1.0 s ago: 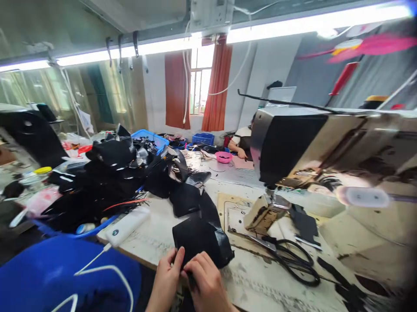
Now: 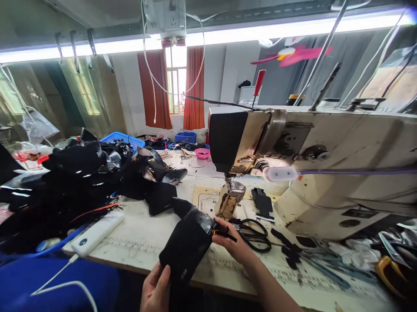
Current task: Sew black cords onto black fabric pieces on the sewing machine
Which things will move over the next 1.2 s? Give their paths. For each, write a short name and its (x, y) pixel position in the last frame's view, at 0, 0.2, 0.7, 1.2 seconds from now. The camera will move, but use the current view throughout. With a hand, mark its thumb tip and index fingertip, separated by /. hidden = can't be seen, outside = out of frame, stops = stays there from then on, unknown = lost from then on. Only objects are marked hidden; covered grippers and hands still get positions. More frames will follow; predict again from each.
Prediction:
large black fabric piece: (188, 243) (193, 257) (210, 261) (233, 247)
left hand: (165, 264)/(171, 258) (176, 279)/(182, 274) (180, 286)/(180, 302) (230, 241)/(227, 223)
right hand: (209, 238)/(205, 226) (215, 248)/(211, 235) (225, 239)/(220, 230) (239, 238)/(228, 214)

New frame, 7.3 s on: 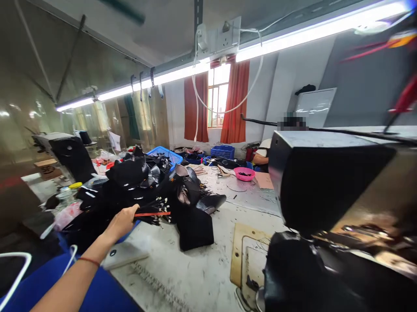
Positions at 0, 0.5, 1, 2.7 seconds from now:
black cord bundle with red strap: (142, 215) (182, 235) (181, 248) (187, 269)
left hand: (133, 217)/(138, 214) (180, 221)/(188, 223) (183, 235)/(188, 238) (185, 285)/(190, 264)

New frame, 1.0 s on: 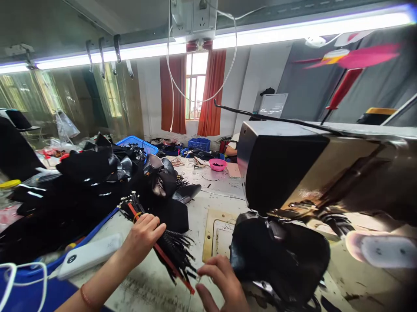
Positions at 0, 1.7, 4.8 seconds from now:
black cord bundle with red strap: (156, 240) (162, 258) hidden
left hand: (158, 227)/(163, 229) (161, 273)/(166, 253) (196, 181)/(196, 177)
right hand: (201, 280)/(198, 273) outside/(162, 283) unknown

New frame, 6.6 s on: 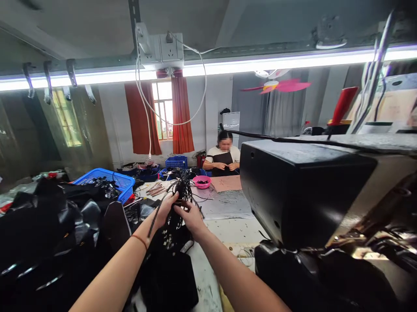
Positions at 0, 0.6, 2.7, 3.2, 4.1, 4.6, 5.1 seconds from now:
loose bundle of black cords: (179, 201) (179, 202) (171, 197) (184, 230) (177, 234) (173, 232) (175, 240)
right hand: (175, 208)/(177, 201) (183, 198)/(184, 197) (190, 179)/(182, 188) (190, 223)/(189, 227) (192, 234)/(190, 237) (189, 303)/outside outside

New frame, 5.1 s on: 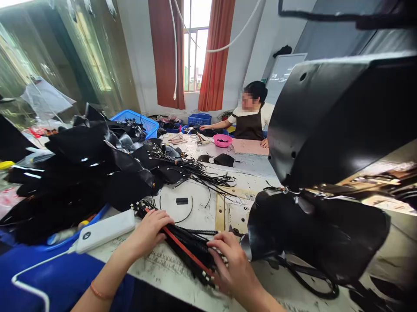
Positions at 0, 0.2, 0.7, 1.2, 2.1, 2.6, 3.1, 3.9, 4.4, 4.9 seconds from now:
black cord bundle with red strap: (179, 243) (175, 237) (174, 235) (167, 237) (141, 245) (162, 243) (175, 242) stops
thick bunch of black cords: hidden hidden hidden hidden hidden hidden outside outside (183, 203) (179, 193)
left hand: (163, 233)/(174, 225) (157, 230)/(171, 225) (144, 222)/(158, 210) unknown
right hand: (213, 246)/(206, 246) (186, 255)/(186, 230) (195, 232)/(191, 227) (223, 195)/(219, 191) (122, 205)/(120, 202) unknown

